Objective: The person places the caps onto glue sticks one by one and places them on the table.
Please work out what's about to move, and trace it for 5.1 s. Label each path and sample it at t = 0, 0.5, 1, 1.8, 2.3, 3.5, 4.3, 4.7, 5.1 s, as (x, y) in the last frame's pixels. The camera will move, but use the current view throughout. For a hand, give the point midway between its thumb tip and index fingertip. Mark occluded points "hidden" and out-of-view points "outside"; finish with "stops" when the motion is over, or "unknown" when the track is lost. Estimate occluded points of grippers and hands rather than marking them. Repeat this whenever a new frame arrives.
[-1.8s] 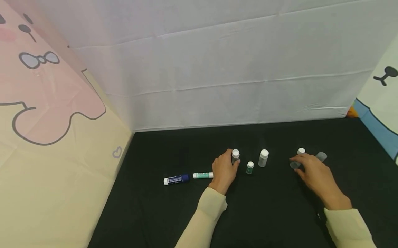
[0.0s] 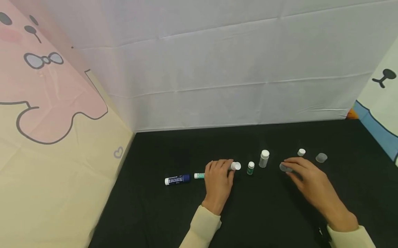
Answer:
white glue stick: (231, 166) (232, 171) (235, 175) (237, 177) (238, 179) (240, 182) (239, 183) (227, 182) (216, 184)
clear plastic cap: (285, 167) (272, 171) (258, 176) (249, 179) (248, 181) (249, 183) (248, 184) (236, 182) (224, 184)
left hand: (233, 165) (234, 171) (237, 173) (240, 175) (242, 177) (244, 182) (241, 182) (229, 182) (218, 184)
right hand: (281, 167) (272, 174) (258, 179) (248, 183) (247, 183) (250, 185) (248, 185) (252, 185) (257, 183)

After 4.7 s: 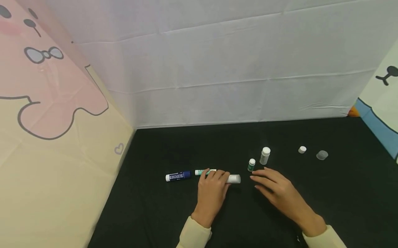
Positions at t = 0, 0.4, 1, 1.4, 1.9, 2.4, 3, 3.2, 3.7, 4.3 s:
white glue stick: (228, 179) (217, 180) (209, 183) (209, 184) (210, 183) (205, 184) stops
clear plastic cap: (236, 179) (225, 180) (217, 183) (217, 183) (217, 183) hidden hidden hidden (217, 184) (217, 184)
left hand: (229, 179) (218, 181) (211, 183) (209, 184) (215, 180) (232, 169) (242, 165) (244, 164) (249, 163) (252, 162)
right hand: (253, 182) (258, 180) (266, 177) (275, 174) (289, 170) (293, 160) (293, 153) (293, 151) (294, 149) (294, 146)

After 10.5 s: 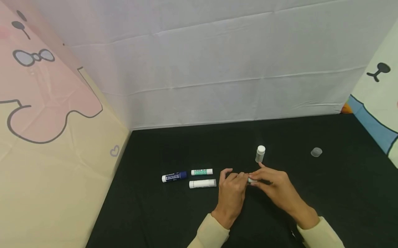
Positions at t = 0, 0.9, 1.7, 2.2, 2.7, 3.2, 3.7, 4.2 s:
green-label glue stick: (248, 180) (246, 178) (245, 177) (239, 173) stops
small white cap: (252, 180) (252, 180) (252, 176) (244, 171) (244, 171) stops
left hand: (248, 177) (247, 180) (245, 175) (238, 174) (238, 174) (236, 173) (234, 173) (231, 174)
right hand: (249, 181) (250, 179) (249, 175) (259, 173) (274, 169) (280, 167) (285, 166) (288, 167)

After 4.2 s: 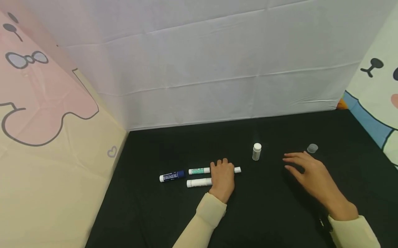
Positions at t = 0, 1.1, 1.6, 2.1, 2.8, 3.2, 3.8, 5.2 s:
green-label glue stick: (234, 170) (226, 172) stops
white glue stick: (256, 152) (256, 152) (256, 152) (256, 152) (256, 151) (257, 152) (260, 156) (255, 164)
clear plastic cap: (312, 148) (312, 148) (312, 148) (312, 148) (313, 149) (313, 150) (304, 152) (276, 166)
left hand: (228, 172) (248, 156) (253, 153) (255, 150) (257, 150) (259, 152) (262, 156) (255, 162)
right hand: (284, 164) (305, 155) (308, 151) (311, 148) (309, 149) (311, 149) (302, 151) (275, 168)

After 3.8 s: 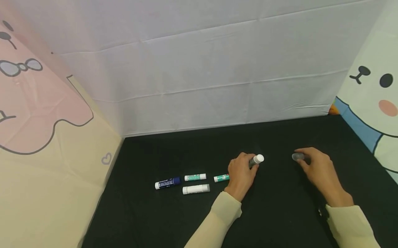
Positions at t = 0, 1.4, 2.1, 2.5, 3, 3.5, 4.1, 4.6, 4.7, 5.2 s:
white glue stick: (255, 161) (251, 169) (249, 174) (249, 178) (250, 180) (251, 184) (250, 185) (249, 186) (248, 186) (244, 186)
clear plastic cap: (298, 157) (271, 172) (264, 177) (261, 180) (260, 182) (259, 186) (258, 187) (255, 188) (255, 187) (251, 186)
left hand: (257, 161) (250, 168) (250, 173) (250, 176) (253, 179) (253, 183) (251, 186) (250, 187) (250, 186) (244, 187)
right hand: (296, 156) (270, 174) (264, 178) (261, 181) (260, 184) (259, 186) (258, 188) (255, 189) (255, 188) (253, 186)

